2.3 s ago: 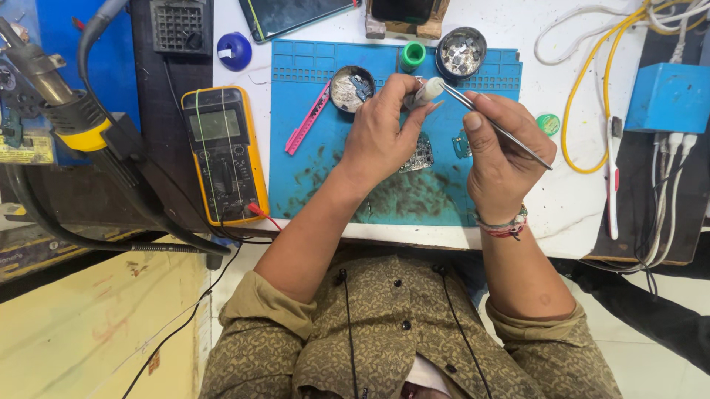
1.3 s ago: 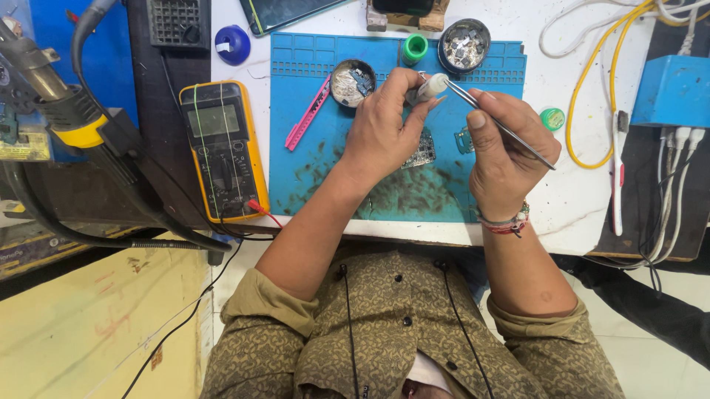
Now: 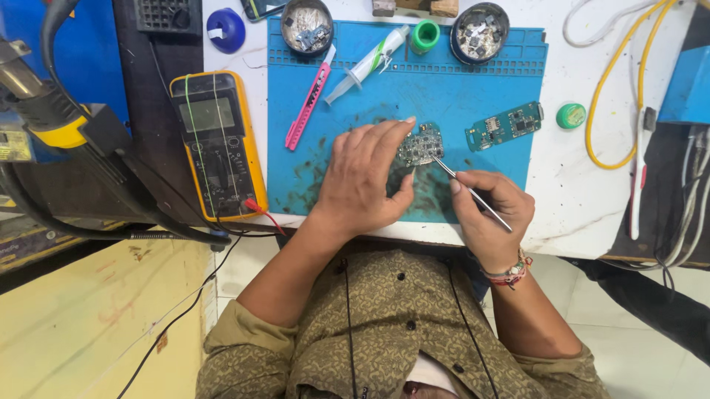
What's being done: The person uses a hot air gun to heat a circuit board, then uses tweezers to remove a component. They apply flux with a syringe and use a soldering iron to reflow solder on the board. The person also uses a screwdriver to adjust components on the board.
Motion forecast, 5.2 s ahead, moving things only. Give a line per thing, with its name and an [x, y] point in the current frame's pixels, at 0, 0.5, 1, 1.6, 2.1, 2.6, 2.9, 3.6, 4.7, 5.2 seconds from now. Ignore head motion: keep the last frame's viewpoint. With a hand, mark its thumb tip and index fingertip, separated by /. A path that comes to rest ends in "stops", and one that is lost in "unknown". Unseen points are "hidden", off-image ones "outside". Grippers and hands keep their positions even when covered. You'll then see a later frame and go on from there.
metal tweezers: [470, 193] [463, 197] [456, 199] [445, 206] [447, 205] [450, 202] [454, 205] [620, 30] stops
right hand: [457, 182]/[460, 175] [449, 186]/[452, 178] [446, 191]/[448, 182] [434, 200]/[436, 188] [440, 203]/[436, 190] [442, 199]/[439, 187] [447, 201]/[445, 190] [524, 350]/[509, 336] [666, 160]/[627, 167] unknown

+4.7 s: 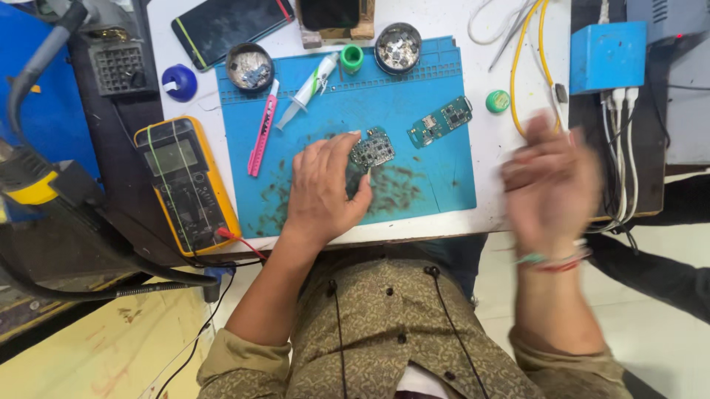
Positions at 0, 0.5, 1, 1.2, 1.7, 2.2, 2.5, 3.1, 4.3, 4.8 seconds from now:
green soldering iron: hidden hidden [631, 192] [473, 197] [452, 195] stops
left hand: [365, 182]/[354, 136] [363, 184]/[354, 139] [366, 182]/[359, 136] [364, 182]/[358, 137] [365, 183]/[363, 163] stops

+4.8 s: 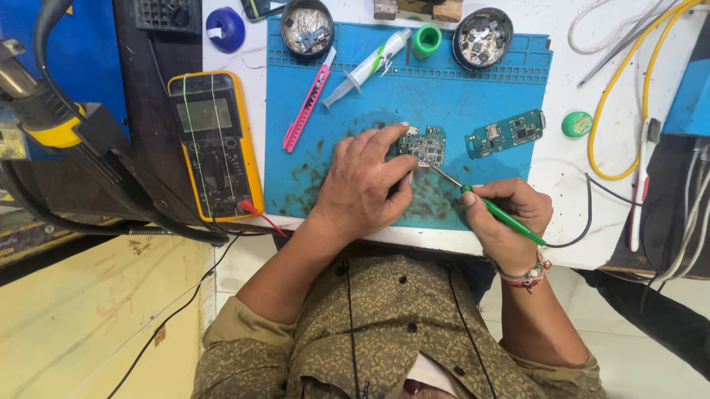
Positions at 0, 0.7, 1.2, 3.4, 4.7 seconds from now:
left hand: [405, 181]/[409, 162] [405, 181]/[411, 160] [408, 181]/[412, 160] [410, 185]/[412, 164] [393, 166]/[391, 146]
right hand: [469, 194]/[479, 193] [469, 192]/[478, 191] [467, 192]/[476, 191] outside [569, 103]/[582, 113]

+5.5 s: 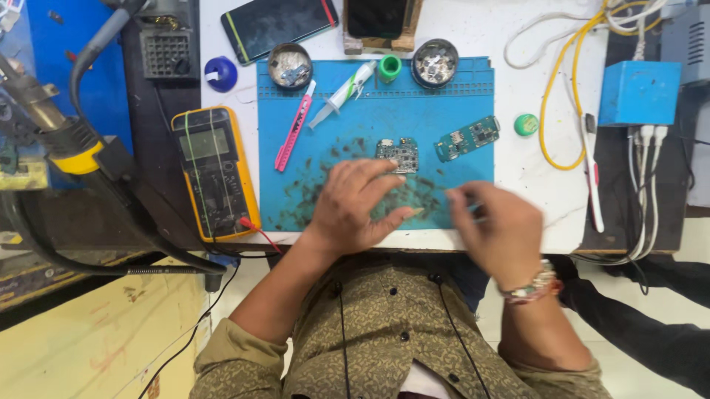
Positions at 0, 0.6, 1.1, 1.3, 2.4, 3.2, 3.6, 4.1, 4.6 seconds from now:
metal tweezers: [510, 144] [478, 214] [524, 194] [506, 176] [440, 190] stops
left hand: [411, 212]/[399, 182] [415, 224]/[409, 214] [396, 215]/[387, 216] [389, 182]/[363, 157] [395, 202]/[390, 175] stops
right hand: [458, 193]/[466, 193] [461, 213]/[456, 207] [513, 185]/[506, 178] [486, 174]/[490, 158] [420, 182]/[425, 174] stops

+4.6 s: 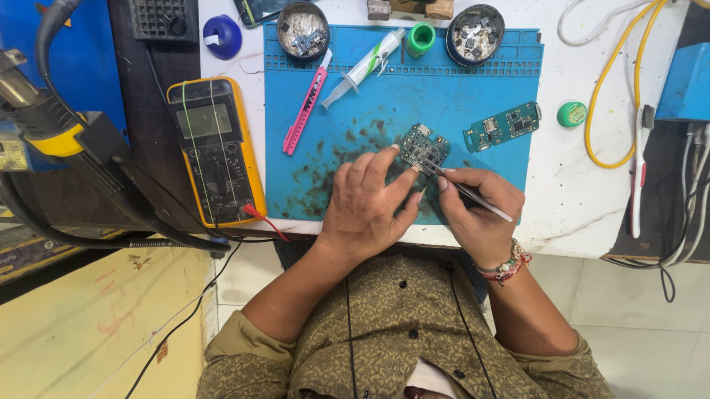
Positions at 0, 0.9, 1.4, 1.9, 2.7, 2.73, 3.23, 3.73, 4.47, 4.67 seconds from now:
metal tweezers: [468, 191] [468, 191] [468, 192] [467, 192] [467, 191] [467, 191] [466, 191] [465, 191] [497, 183] [569, 92]
right hand: [445, 178]/[452, 171] [446, 178]/[452, 173] [446, 179]/[451, 173] [446, 179]/[451, 173] [445, 178]/[450, 172] [445, 178]/[450, 172] [445, 179]/[449, 172] [444, 179]/[449, 172] [475, 165]/[480, 155] [534, 98]/[579, 57]

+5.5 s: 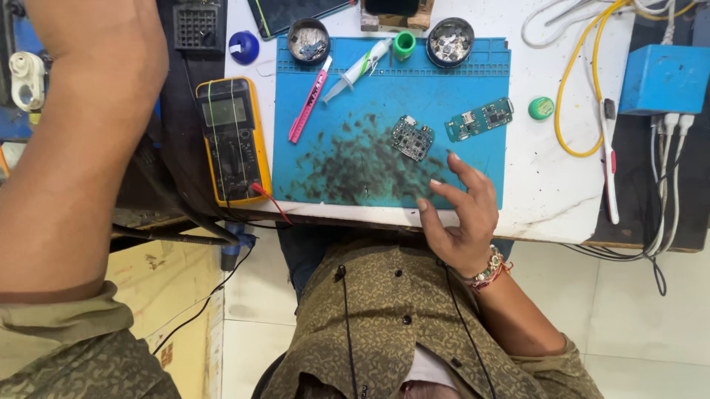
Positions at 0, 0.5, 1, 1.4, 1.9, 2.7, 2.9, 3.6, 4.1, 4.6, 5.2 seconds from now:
black soldering iron: hidden [441, 172] [514, 136] [496, 152] [521, 141] [473, 164] [484, 174] [471, 197] stops
left hand: [116, 23]/[100, 26] [400, 223]/[399, 196] [428, 218]/[424, 195] [404, 172]/[400, 160] [406, 173]/[400, 160] [405, 173]/[401, 159] [405, 173]/[401, 156] stops
right hand: [423, 199]/[435, 183] [417, 208]/[440, 189] [531, 141]/[521, 127] [495, 168]/[485, 155] [523, 143]/[526, 140] [470, 182]/[466, 173] [484, 183]/[491, 158] [454, 184]/[463, 183] stops

